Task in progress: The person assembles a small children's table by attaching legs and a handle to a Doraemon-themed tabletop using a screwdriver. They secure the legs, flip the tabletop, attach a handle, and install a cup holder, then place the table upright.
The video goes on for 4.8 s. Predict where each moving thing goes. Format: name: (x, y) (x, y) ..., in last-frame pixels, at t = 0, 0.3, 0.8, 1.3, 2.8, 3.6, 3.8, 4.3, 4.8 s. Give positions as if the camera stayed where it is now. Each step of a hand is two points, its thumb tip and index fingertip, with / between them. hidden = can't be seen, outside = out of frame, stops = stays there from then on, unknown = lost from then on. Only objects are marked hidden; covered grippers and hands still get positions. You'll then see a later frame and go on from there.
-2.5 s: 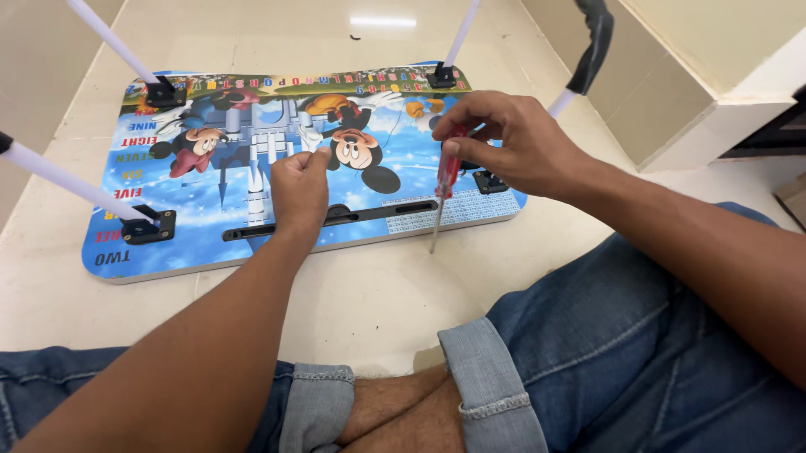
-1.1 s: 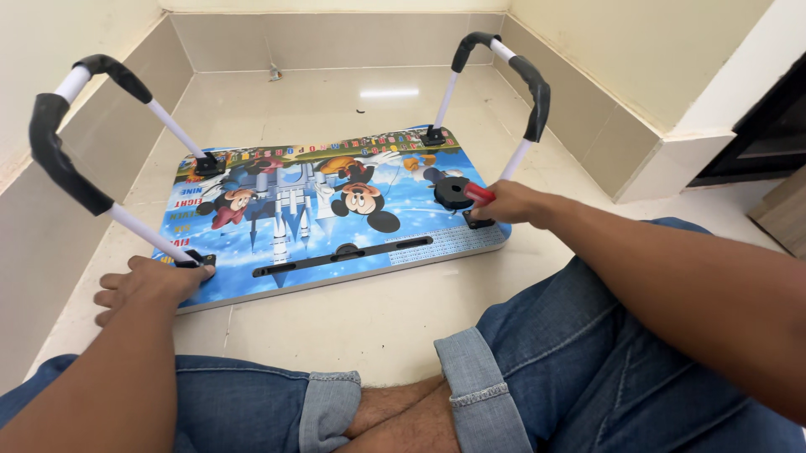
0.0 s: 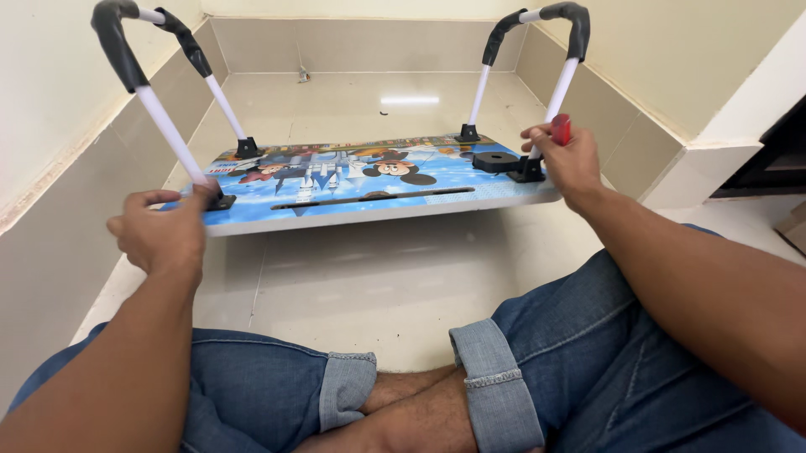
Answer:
blue cartoon folding table: (371, 179) (368, 172) (386, 150) (383, 133) (354, 111) (359, 102) (358, 96) (363, 88) (368, 73)
red-handled screwdriver: (558, 136) (612, 113) (652, 111) (651, 105) (546, 154) (541, 191) (545, 189) (581, 174) (594, 135)
left hand: (205, 188)/(173, 207) (105, 179)/(120, 163) (154, 133)/(103, 119) (169, 117)/(131, 116) (219, 200)/(213, 209) (229, 215)/(222, 245) (225, 215)/(216, 250) (182, 185)/(189, 216) (125, 119)/(131, 144)
right hand: (535, 134)/(527, 138) (581, 105)/(569, 107) (638, 79)/(617, 84) (685, 64)/(645, 66) (540, 128)/(540, 144) (527, 159)/(536, 176) (533, 157)/(540, 175) (575, 133)/(573, 149) (597, 89)/(601, 114)

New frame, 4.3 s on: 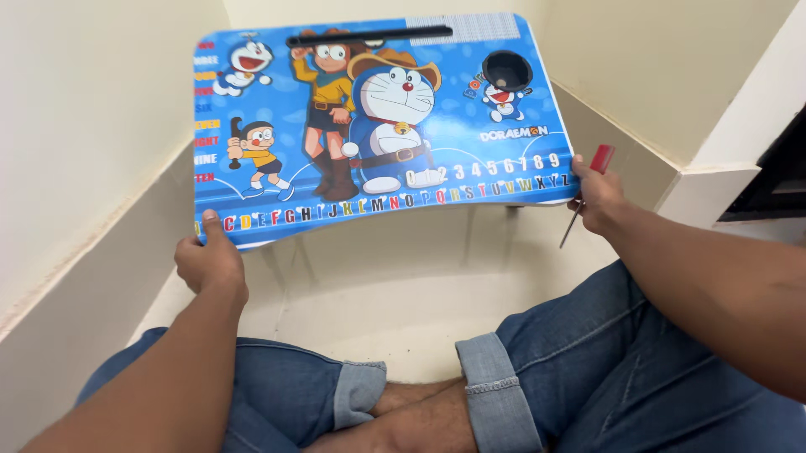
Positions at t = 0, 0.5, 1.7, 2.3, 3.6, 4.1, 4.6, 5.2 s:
blue cartoon folding table: (374, 120) (379, 106) (380, 107) (381, 113) (375, 88) (376, 97) stops
red-handled screwdriver: (584, 195) (593, 158) (608, 106) (524, 131) (468, 42) (412, 98) (398, 100) (397, 102)
left hand: (209, 211)/(214, 239) (163, 154)/(167, 175) (215, 148)/(182, 127) (292, 153)/(267, 134) (289, 132)/(262, 112) stops
right hand: (576, 156)/(575, 171) (594, 116)/(598, 139) (595, 115)/(599, 100) (518, 135)/(506, 125) (446, 65)/(462, 46) (425, 94)/(397, 88) (420, 102)/(396, 88) (460, 98)/(459, 81)

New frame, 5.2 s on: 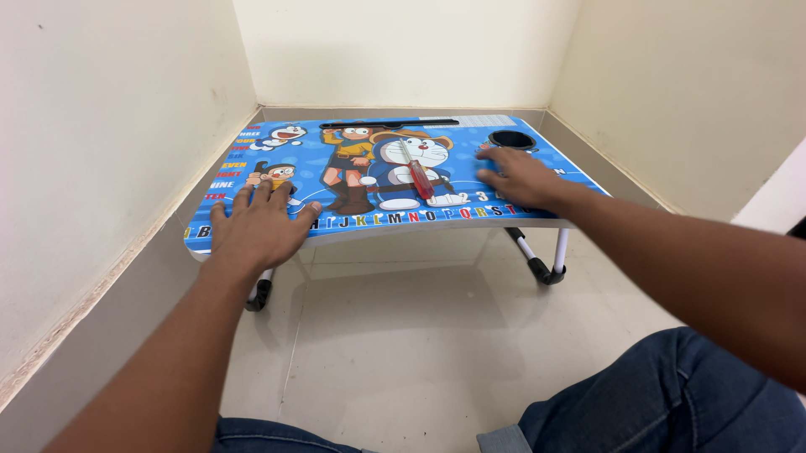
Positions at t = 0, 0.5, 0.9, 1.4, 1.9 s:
left hand: (314, 208)/(286, 184) (289, 181)/(252, 167) (244, 180)/(212, 207) (245, 175)/(214, 195) (246, 178)/(213, 198)
right hand: (481, 174)/(479, 156) (551, 165)/(567, 155) (561, 165)/(578, 191) stops

